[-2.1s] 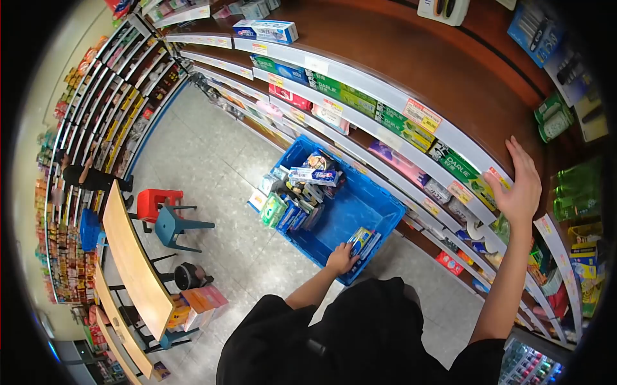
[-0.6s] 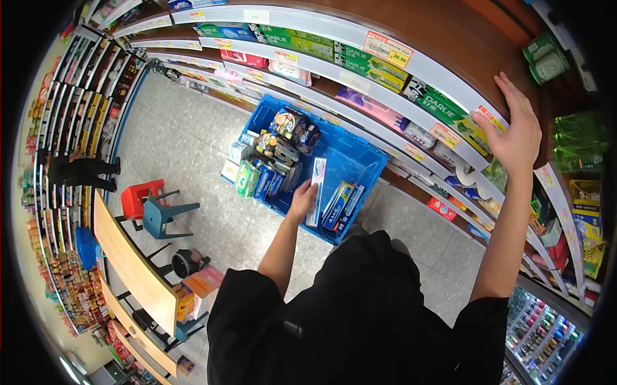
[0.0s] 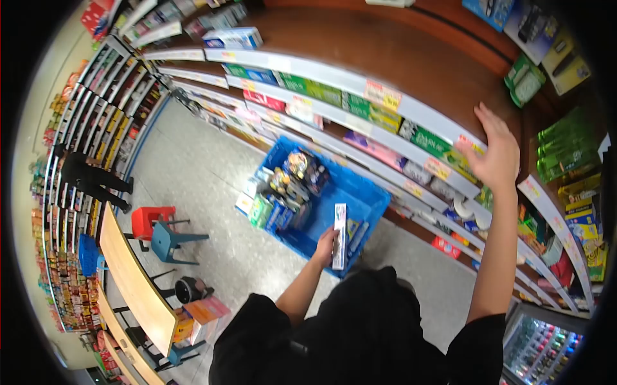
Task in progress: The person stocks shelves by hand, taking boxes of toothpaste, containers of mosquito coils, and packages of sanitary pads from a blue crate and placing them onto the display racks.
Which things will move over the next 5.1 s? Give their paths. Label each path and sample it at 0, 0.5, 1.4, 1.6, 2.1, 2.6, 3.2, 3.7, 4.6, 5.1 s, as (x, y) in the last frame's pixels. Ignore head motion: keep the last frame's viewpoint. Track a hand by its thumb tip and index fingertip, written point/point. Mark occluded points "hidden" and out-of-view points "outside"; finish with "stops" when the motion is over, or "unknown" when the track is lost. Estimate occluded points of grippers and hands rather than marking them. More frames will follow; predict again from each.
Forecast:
blue and white toothpaste box: (339, 236) (246, 90) (254, 12) (261, 16) (260, 17) (265, 20) (273, 17) (275, 14) (213, 33) (226, 22)
left hand: (336, 230)/(341, 225) (242, 85)/(246, 76) (236, 22)/(247, 7) (246, 20)/(254, 11) (289, 22)/(292, 14) (290, 25)/(295, 14) (294, 17)/(296, 11) (289, 20)/(296, 6) (194, 27)/(198, 35) (209, 15)/(211, 23)

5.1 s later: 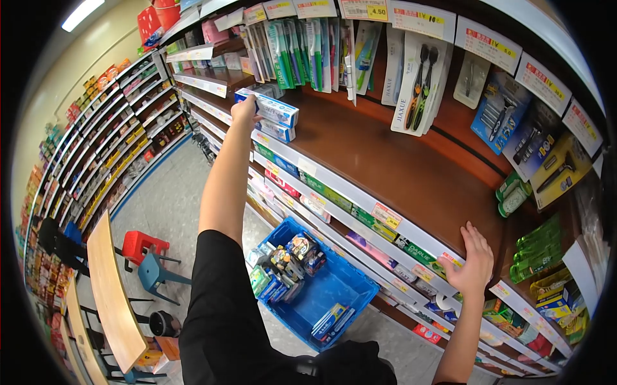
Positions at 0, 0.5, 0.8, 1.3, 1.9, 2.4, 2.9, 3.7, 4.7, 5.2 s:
left hand: (255, 94)/(254, 102) (251, 103)/(250, 117) (295, 128)/(278, 102) (290, 125)/(281, 104) outside outside outside outside (387, 374)/(382, 366) (371, 371)/(364, 369)
right hand: (445, 259)/(467, 230) (445, 257)/(465, 229) (444, 257)/(465, 228) (444, 258)/(465, 229) (427, 304)/(436, 296) (401, 382)/outside outside outside unknown

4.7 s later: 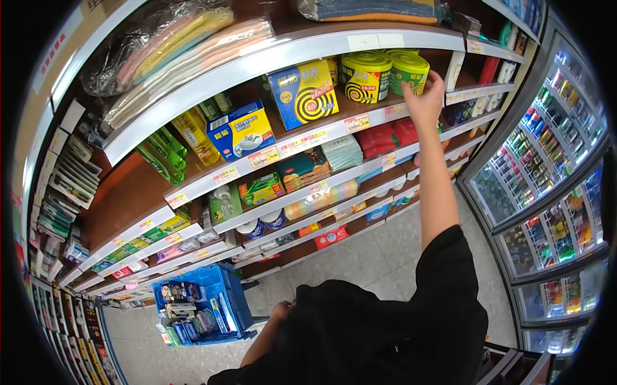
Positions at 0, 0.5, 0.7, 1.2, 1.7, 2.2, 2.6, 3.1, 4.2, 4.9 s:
dark green mosquito coil tub with yellow lid: (366, 77) (366, 77) (366, 77) (364, 80) (372, 74) (385, 86) (311, 214) (230, 310) (206, 315) (218, 320)
left hand: (295, 306)/(290, 304) (277, 317)/(277, 319) (278, 317)/(277, 318) (279, 315)/(278, 316) (277, 315)/(278, 317) (277, 313)/(277, 315) (261, 290)/(258, 283) (249, 324)/(212, 293) (216, 314)/(197, 315) (221, 316)/(208, 320)
right hand: (403, 83)/(430, 73) (400, 76)/(432, 63) (379, 63)/(407, 41) (347, 74)/(383, 52) (362, 62)/(388, 41) (397, 83)/(408, 70) (322, 239)/(321, 180) (245, 318)/(206, 308) (233, 311)/(230, 302) (244, 309)/(242, 300)

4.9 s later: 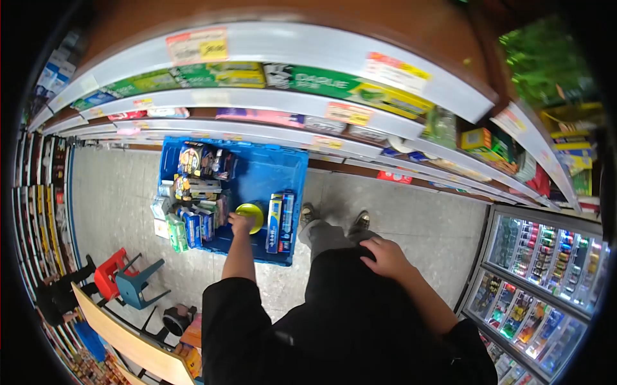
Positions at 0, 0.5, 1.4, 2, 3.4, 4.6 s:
green mosquito coil tub with yellow lid: (579, 170) (579, 170) (577, 168) (581, 196) (236, 211) (240, 218)
left hand: (255, 216)/(230, 213) (326, 211)/(322, 206) (362, 250)/(355, 249) (355, 256)/(348, 254) (229, 217)/(239, 219) (242, 225)/(246, 227)
right hand: (364, 259)/(365, 245) (444, 228)/(447, 217) (586, 178)/(593, 194) (588, 220)/(596, 219) (318, 263)/(312, 239) (344, 266)/(343, 245)

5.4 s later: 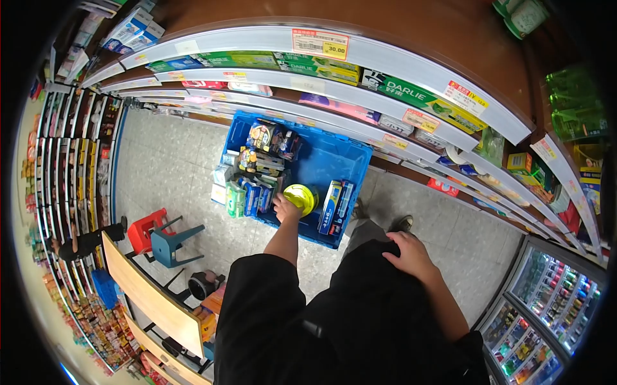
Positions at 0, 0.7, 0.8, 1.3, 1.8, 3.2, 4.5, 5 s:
toilet paper roll in blue wrapper: (470, 170) (470, 170) (470, 170) (470, 170) (469, 168) (311, 170) (328, 163) (328, 163)
toilet paper roll in blue wrapper: (452, 158) (452, 158) (452, 158) (452, 158) (452, 158) (452, 158) (450, 154) (466, 183)
left hand: (303, 207)/(281, 196) (294, 200)/(286, 197) (294, 196)/(291, 193) (405, 244)/(395, 238) (397, 259)/(389, 254) (326, 174)/(294, 170) (390, 242)/(387, 234) (416, 253)/(407, 236)
right hand: (387, 255)/(390, 236) (419, 248)/(422, 228) (434, 244)/(438, 225) (475, 220)/(487, 197) (472, 173)/(478, 154) (367, 228)/(359, 207) (445, 161)/(460, 147) (459, 197)/(491, 177)

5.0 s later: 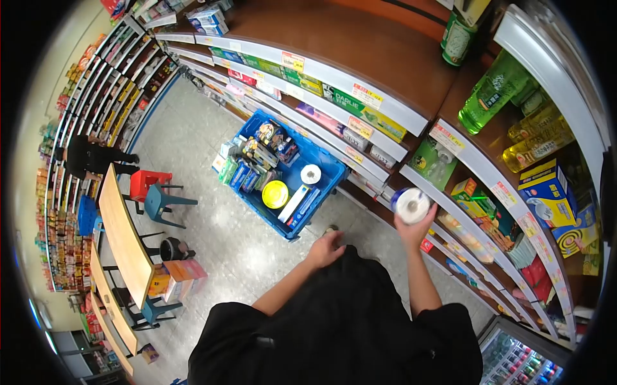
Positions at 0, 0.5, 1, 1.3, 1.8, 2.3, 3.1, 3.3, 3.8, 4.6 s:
toilet paper roll in blue wrapper: (411, 205) (352, 228) (287, 159) (291, 167) (307, 166) stops
blue and yellow mosquito coil box: (575, 234) (575, 234) (575, 234) (575, 234) (575, 234) (575, 234) (575, 234) (575, 234) (576, 235) (538, 297)
left hand: (344, 251)/(341, 234) (345, 246)/(356, 207) (294, 166)/(273, 150) (299, 169)/(279, 162) (313, 171)/(296, 154) (303, 156)/(292, 144) (357, 255)/(352, 248) (352, 256)/(345, 248) (353, 264)/(345, 255) (348, 250)/(348, 246)
right hand: (399, 214)/(436, 203) (349, 244)/(363, 202) (339, 231)/(347, 218) (371, 295)/(382, 293) (368, 299)/(370, 303) (370, 287)/(373, 286) (507, 285)/(512, 285) (566, 279)/(579, 279) unknown

